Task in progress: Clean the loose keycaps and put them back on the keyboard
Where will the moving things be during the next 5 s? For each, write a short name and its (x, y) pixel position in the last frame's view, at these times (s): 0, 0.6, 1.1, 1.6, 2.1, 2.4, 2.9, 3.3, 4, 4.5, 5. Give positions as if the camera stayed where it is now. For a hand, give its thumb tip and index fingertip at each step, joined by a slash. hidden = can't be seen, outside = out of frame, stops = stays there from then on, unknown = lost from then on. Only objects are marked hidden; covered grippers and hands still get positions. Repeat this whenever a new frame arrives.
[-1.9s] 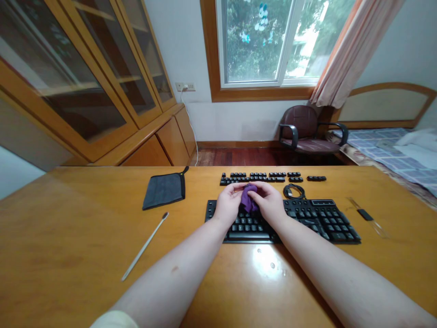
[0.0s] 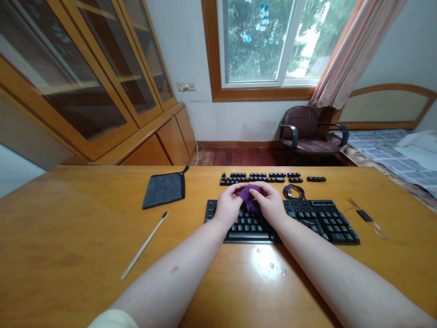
purple cleaning cloth: (248, 196) (250, 199) (251, 198) (250, 200) (253, 205) (253, 206) (253, 205) stops
left hand: (248, 193)/(248, 185) (247, 196)/(249, 187) (245, 196)/(248, 187) (243, 190)/(244, 182) (245, 192)/(247, 185) (245, 190)/(247, 183) (244, 189)/(246, 187) (245, 190)/(246, 188) (244, 189)/(246, 188) (245, 190)/(246, 188) (235, 185)/(240, 186)

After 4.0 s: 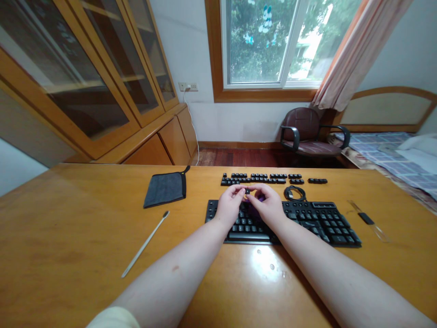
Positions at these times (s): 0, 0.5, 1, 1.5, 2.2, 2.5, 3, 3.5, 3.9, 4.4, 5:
black keycap: (247, 191) (247, 191) (247, 192) (236, 210) (235, 213) (235, 213) (236, 215) hidden hidden hidden hidden
left hand: (245, 190)/(246, 189) (245, 190)/(247, 189) (236, 186)/(241, 186) (218, 183)/(225, 184) stops
right hand: (249, 195)/(248, 190) (250, 195)/(248, 189) (249, 197)/(248, 191) (239, 214)/(236, 209) (239, 216)/(234, 214) (239, 217)/(234, 214) (238, 216)/(235, 218) (237, 216)/(238, 220) (243, 206)/(241, 207) (242, 187)/(240, 179) (243, 190)/(242, 191)

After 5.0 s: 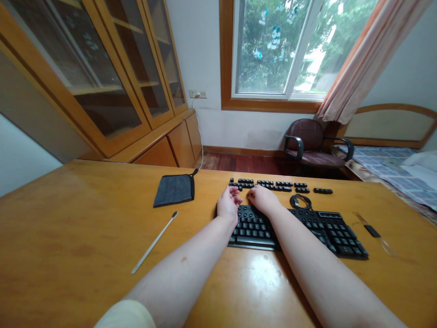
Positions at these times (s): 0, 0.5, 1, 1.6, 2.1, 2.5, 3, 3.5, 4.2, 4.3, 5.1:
purple cleaning cloth: hidden hidden hidden (273, 222) (270, 210) (267, 208) (264, 215) (259, 208) (259, 205) (259, 205) (263, 204)
black keyboard: (289, 231) (289, 230) (301, 238) (312, 236) stops
black keycap: hidden hidden hidden (270, 202) (262, 200) (261, 203) (266, 205) (256, 194) hidden hidden (263, 201)
left hand: (229, 186)/(235, 189) (234, 187)/(239, 189) (242, 190)/(247, 192) (267, 210)/(269, 198) (260, 205)/(263, 197) (262, 207)/(261, 201) (264, 209)/(263, 202) (255, 198)/(251, 191) (260, 205)/(259, 198) (261, 205)/(259, 199) (262, 208)/(260, 201)
right hand: (249, 195)/(248, 196) (260, 201)/(262, 200) (273, 203)/(278, 208) (272, 204)/(268, 206) (277, 204)/(274, 197) (276, 198)/(273, 192) (270, 201)/(267, 198) (265, 206)/(266, 204) (264, 207)/(263, 197) (263, 208)/(263, 198) (266, 206)/(264, 203)

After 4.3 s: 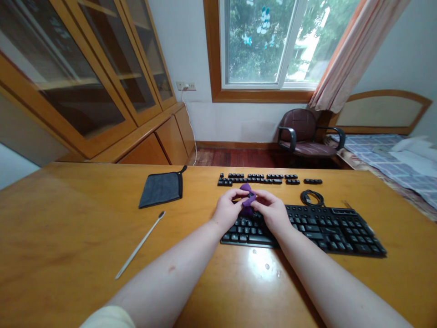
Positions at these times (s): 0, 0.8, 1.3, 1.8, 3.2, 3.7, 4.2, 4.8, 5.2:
purple cleaning cloth: (248, 200) (252, 199) (250, 200) (248, 199) (251, 200) (252, 202) (255, 212) (272, 206) hidden
black keycap: hidden (250, 196) (248, 195) hidden hidden hidden (246, 196) (285, 182) (253, 207)
left hand: (250, 200)/(248, 194) (251, 203)/(249, 196) (248, 200)/(249, 189) (247, 198)/(251, 192) (245, 206)/(251, 199) (246, 205)/(250, 199) (250, 201)/(243, 194) (244, 196)/(247, 195) (242, 194)/(244, 193)
right hand: (251, 203)/(251, 193) (255, 200)/(253, 198) (255, 199)/(252, 194) (251, 202)/(251, 194) (249, 204)/(254, 200) (253, 201)/(257, 201) (256, 202)/(256, 195) (287, 187)/(286, 181) (256, 211)/(251, 207)

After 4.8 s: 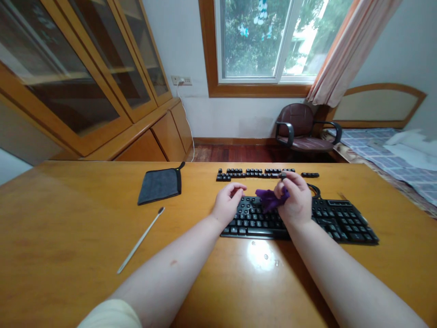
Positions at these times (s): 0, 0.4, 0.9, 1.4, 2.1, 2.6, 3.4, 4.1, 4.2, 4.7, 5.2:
purple cleaning cloth: (270, 199) hidden hidden hidden hidden hidden hidden hidden hidden (263, 196) (246, 196)
black keycap: (283, 175) (251, 201) (247, 209) (248, 209) (246, 211) hidden hidden hidden hidden hidden hidden
black keycap: (229, 179) (229, 179) (229, 179) (229, 179) (229, 179) (229, 179) (228, 179) (230, 181) (235, 179) (242, 198) hidden
left hand: (242, 191)/(245, 189) (241, 189)/(243, 188) (241, 188)/(243, 188) (242, 189)/(244, 188) (242, 189)/(244, 188) (229, 184)/(230, 179) (228, 182)/(230, 179) (233, 184)/(234, 181) (236, 182)/(236, 178) (244, 202)/(242, 195) (242, 198)/(236, 191)
right hand: (285, 180)/(283, 175) (255, 205)/(250, 201) (251, 213)/(245, 210) (251, 211)/(246, 207) (249, 213)/(245, 212) (247, 203)/(247, 205) (250, 197)/(249, 203) (263, 195)/(257, 191) (265, 191)/(259, 187) (265, 188)/(265, 185) (250, 196)/(247, 190)

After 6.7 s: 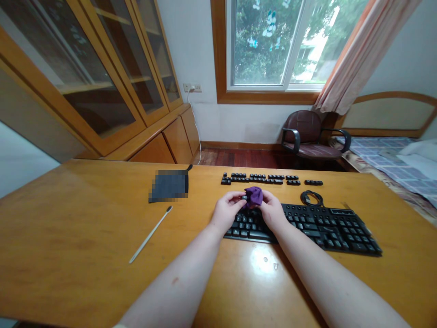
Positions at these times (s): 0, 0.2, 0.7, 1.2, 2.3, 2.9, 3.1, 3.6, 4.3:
black keycap: (244, 197) (245, 197) hidden hidden hidden hidden (245, 199) (238, 198) (246, 209)
left hand: (246, 202)/(244, 196) (247, 202)/(243, 194) (246, 202)/(243, 198) (246, 203)/(245, 198) (246, 206)/(246, 201) (248, 207)/(247, 200) (246, 204)/(245, 196) (242, 202)/(241, 197) (245, 212)/(248, 209)
right hand: (251, 199)/(247, 192) (249, 201)/(246, 194) (248, 204)/(246, 196) (249, 202)/(246, 196) (249, 205)/(252, 203) (251, 202)/(249, 198) (254, 198)/(251, 193) (264, 192)/(261, 189) (264, 190)/(261, 189)

